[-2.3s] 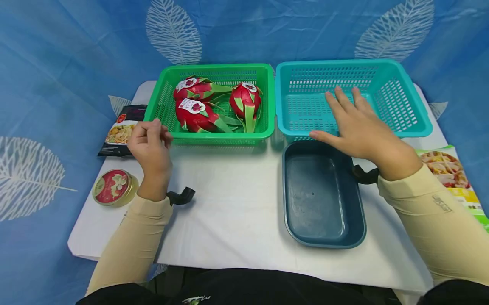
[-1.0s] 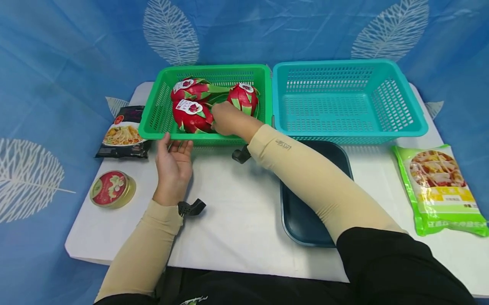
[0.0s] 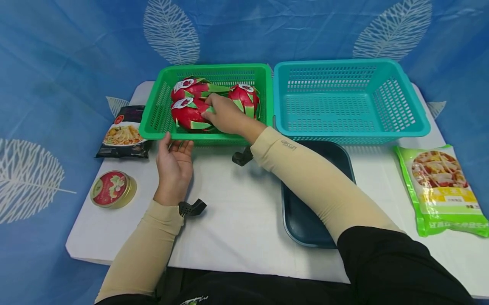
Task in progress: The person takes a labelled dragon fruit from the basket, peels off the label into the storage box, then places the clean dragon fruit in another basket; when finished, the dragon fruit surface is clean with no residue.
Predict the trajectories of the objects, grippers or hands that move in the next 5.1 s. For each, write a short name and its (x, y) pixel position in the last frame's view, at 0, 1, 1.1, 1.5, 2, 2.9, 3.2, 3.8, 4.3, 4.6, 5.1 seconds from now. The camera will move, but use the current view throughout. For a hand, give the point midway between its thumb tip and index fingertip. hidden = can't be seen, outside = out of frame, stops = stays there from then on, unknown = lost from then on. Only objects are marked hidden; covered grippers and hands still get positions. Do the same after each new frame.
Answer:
red dragon fruit: (193, 114) (209, 159) (214, 168) (227, 177) (225, 176) (231, 177) stops
white and red label sticker: (183, 103) (200, 146) (205, 155) (215, 168) (217, 165) (227, 166) (227, 166) (227, 165) (230, 154) (279, 149) (304, 175)
left hand: (171, 132) (172, 131) (172, 131) (171, 132) (171, 132) (220, 151) (231, 170) stops
right hand: (204, 108) (233, 149) (238, 157) (244, 171) (244, 172) (254, 179) (251, 177) (239, 163) (242, 155) (293, 146) (317, 173)

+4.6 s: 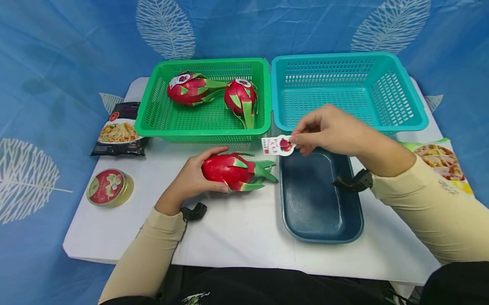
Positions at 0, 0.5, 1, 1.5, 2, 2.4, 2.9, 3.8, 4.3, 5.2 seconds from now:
red dragon fruit: (229, 172) (231, 172) (231, 171) (231, 171) (231, 172) (230, 172) (216, 166) (310, 89) (320, 82) (314, 88)
white and red label sticker: (278, 146) (303, 171) stops
left hand: (230, 167) (231, 167) (231, 167) (231, 166) (231, 167) (230, 168) (209, 162) (308, 85) (323, 77) (312, 85)
right hand: (292, 143) (316, 169) (318, 159) (347, 132) (392, 129) (389, 125) (389, 124) (391, 126) stops

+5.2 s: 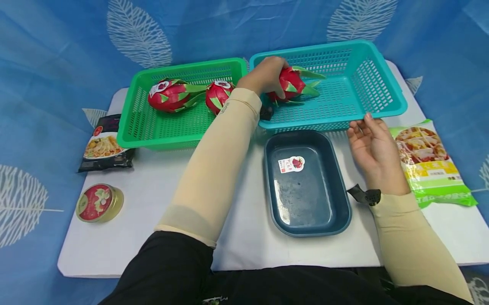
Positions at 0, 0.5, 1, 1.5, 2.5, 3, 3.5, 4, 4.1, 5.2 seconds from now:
red dragon fruit: (290, 84) (289, 86) (281, 87) stops
white and red label sticker: (222, 84) (222, 84) (222, 84) (222, 84) (222, 84) (222, 84) (222, 84) (222, 84) (222, 84) (209, 87)
left hand: (290, 81) (288, 81) (251, 86) (155, 117) (164, 138) stops
right hand: (370, 116) (370, 117) (371, 117) (369, 116) (367, 116) (366, 113) (258, 109) (220, 96) (221, 97) (218, 99)

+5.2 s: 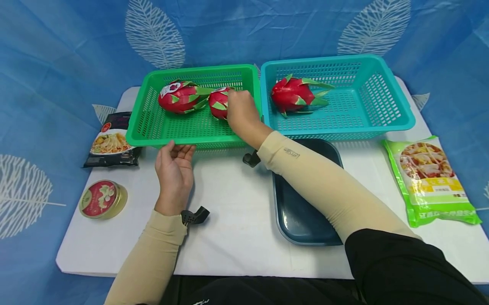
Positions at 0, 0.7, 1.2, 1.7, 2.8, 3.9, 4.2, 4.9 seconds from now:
red dragon fruit: (222, 103) (205, 101) (204, 144) (221, 169) (216, 173) stops
white and red label sticker: (221, 90) (193, 86) (188, 134) (206, 162) (206, 166) (206, 169) (209, 160) (299, 192)
left hand: (173, 140) (174, 139) (173, 140) (173, 139) (196, 145) (219, 173) (217, 170) (219, 173)
right hand: (229, 103) (215, 92) (223, 133) (233, 158) (238, 164) (211, 162) (220, 156) (310, 187)

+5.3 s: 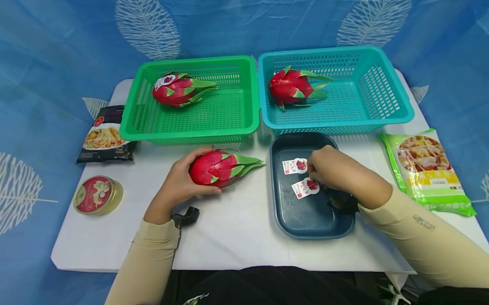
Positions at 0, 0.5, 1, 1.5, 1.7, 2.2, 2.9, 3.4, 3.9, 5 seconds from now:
red dragon fruit: (215, 168) (214, 169) (196, 162) (250, 106) (282, 90) (311, 95) (304, 108) (296, 112) stops
left hand: (217, 169) (217, 170) (198, 161) (250, 107) (281, 89) (313, 96) (301, 105) (274, 89) (168, 123) (159, 133)
right hand: (311, 178) (346, 137) (367, 123) (368, 123) stops

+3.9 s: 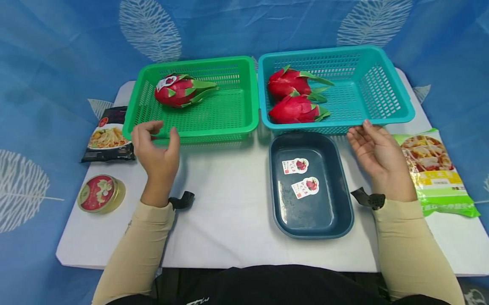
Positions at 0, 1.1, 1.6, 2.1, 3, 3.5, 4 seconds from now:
left hand: (168, 123) (160, 132) stops
right hand: (368, 124) (371, 124) (348, 108) (233, 78) (191, 84) (187, 85) (184, 83)

